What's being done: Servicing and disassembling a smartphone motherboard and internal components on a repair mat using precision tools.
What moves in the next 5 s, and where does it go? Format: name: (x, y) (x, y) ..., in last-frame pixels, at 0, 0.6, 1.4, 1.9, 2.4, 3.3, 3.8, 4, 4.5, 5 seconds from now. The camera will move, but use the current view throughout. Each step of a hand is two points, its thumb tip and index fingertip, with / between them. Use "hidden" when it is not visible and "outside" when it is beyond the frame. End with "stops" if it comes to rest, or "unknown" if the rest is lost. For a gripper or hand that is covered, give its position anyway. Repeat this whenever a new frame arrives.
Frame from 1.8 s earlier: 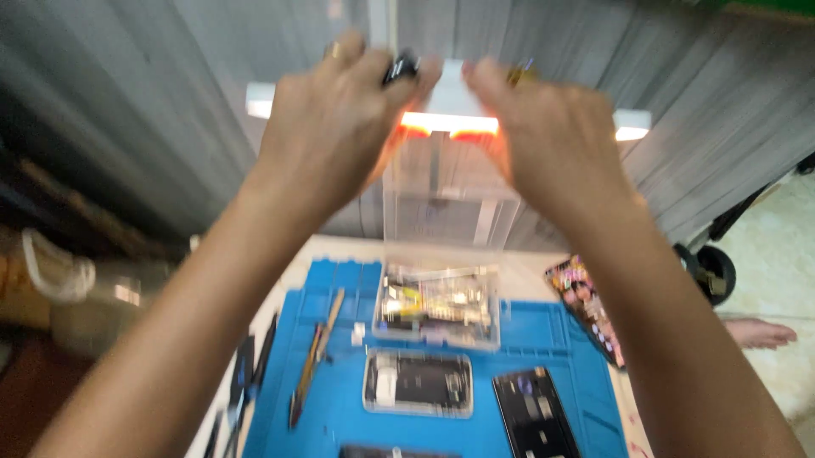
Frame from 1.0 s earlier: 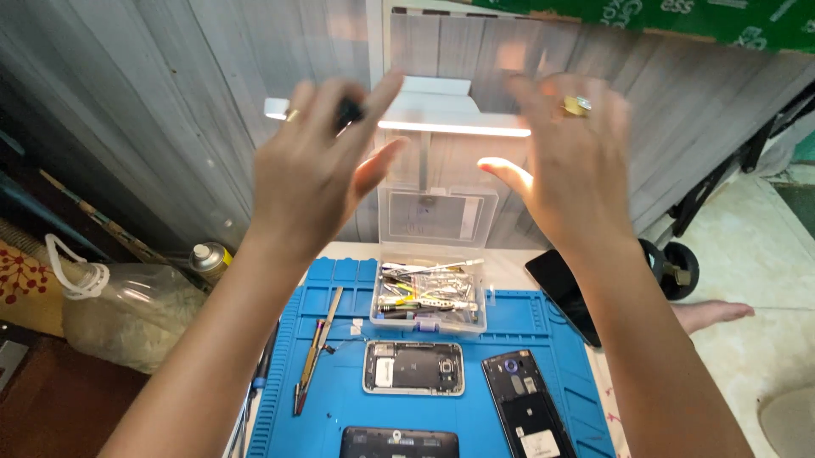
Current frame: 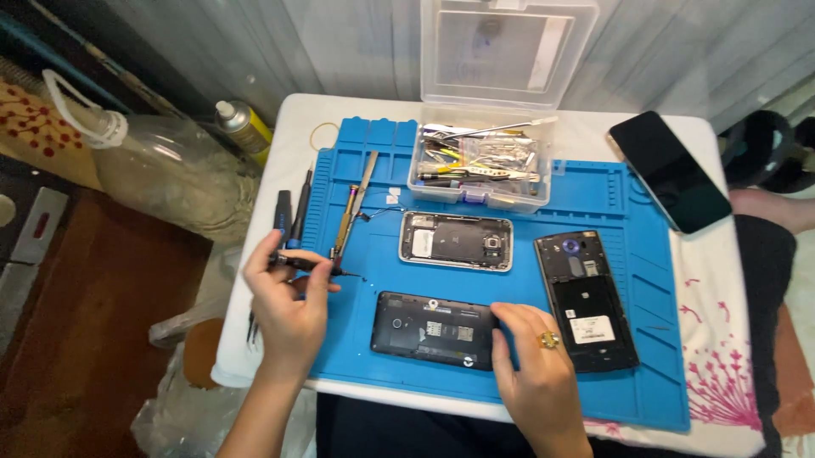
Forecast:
black precision screwdriver: (309, 266) (328, 277) (448, 295) (456, 300) (476, 316) hidden hidden hidden (475, 288) (481, 296)
left hand: (326, 270)/(280, 237) (342, 279)/(306, 245) (458, 298)/(429, 257) (471, 311)/(450, 274) (492, 324)/(485, 294) (523, 310)/(529, 283) (530, 311)/(535, 283) (525, 314)/(542, 290) (482, 295)/(459, 247) (489, 310)/(471, 260)
right hand: (497, 332)/(496, 307) (511, 331)/(510, 306) (485, 337)/(497, 328) (523, 321)/(525, 320) (527, 320)/(529, 316) (527, 319)/(531, 316) (525, 320)/(530, 323) (523, 321)/(530, 320) (513, 324)/(520, 326) (507, 326)/(515, 326)

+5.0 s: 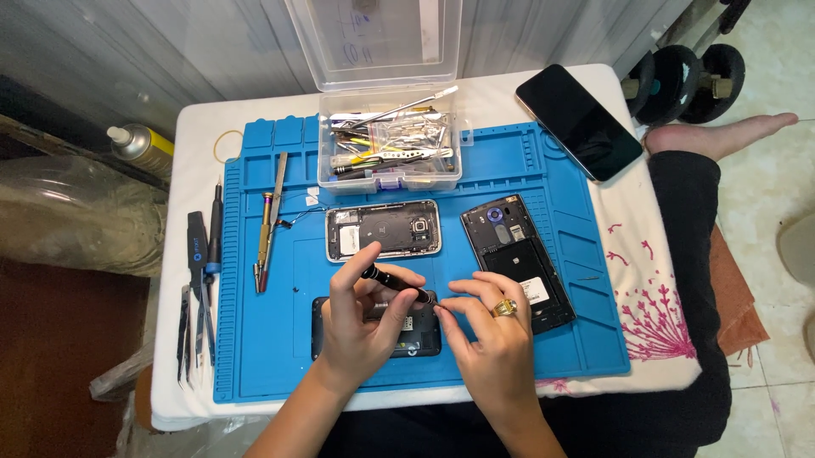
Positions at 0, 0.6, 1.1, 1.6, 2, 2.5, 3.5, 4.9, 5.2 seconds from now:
black precision screwdriver: (397, 284) (400, 289) (400, 287) (415, 315) (412, 346) hidden hidden hidden hidden
left hand: (410, 295)/(378, 249) (413, 299)/(384, 257) (414, 299)/(381, 254) (431, 323)/(418, 302) (437, 341)/(428, 323) (445, 352)/(460, 351) (444, 351)/(452, 349) (450, 367)/(476, 372) (442, 361)/(464, 365)
right hand: (437, 307)/(445, 305) (438, 306)/(446, 306) (434, 308)/(446, 305) (488, 309)/(461, 289) (481, 317)/(451, 297) (479, 319)/(450, 299) (480, 318)/(449, 302) (476, 326)/(444, 307) (476, 322)/(443, 305)

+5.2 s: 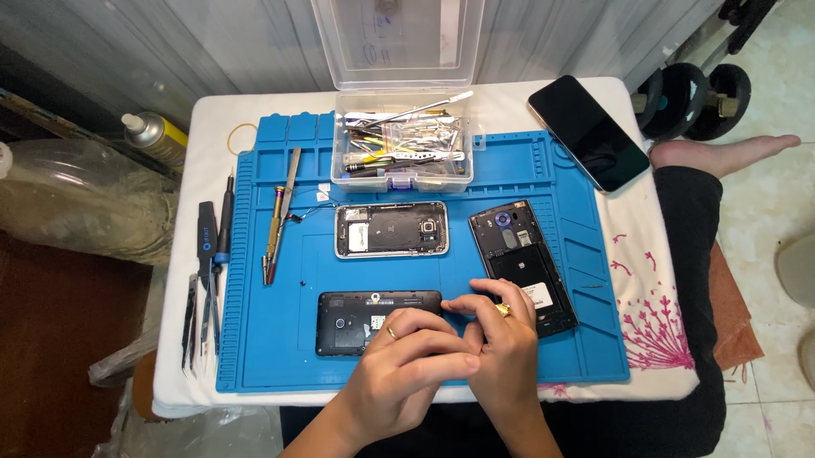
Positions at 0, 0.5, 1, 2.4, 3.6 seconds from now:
black precision screwdriver: hidden hidden (322, 303) (256, 274) (382, 301)
left hand: (451, 357)/(474, 361) (452, 357)/(457, 352) (340, 307)/(336, 300) (262, 275)/(218, 248) (387, 307)/(352, 267)
right hand: (481, 322)/(450, 304) (486, 321)/(452, 304) (471, 316)/(450, 307) (450, 318)/(440, 311) (427, 325)/(433, 322)

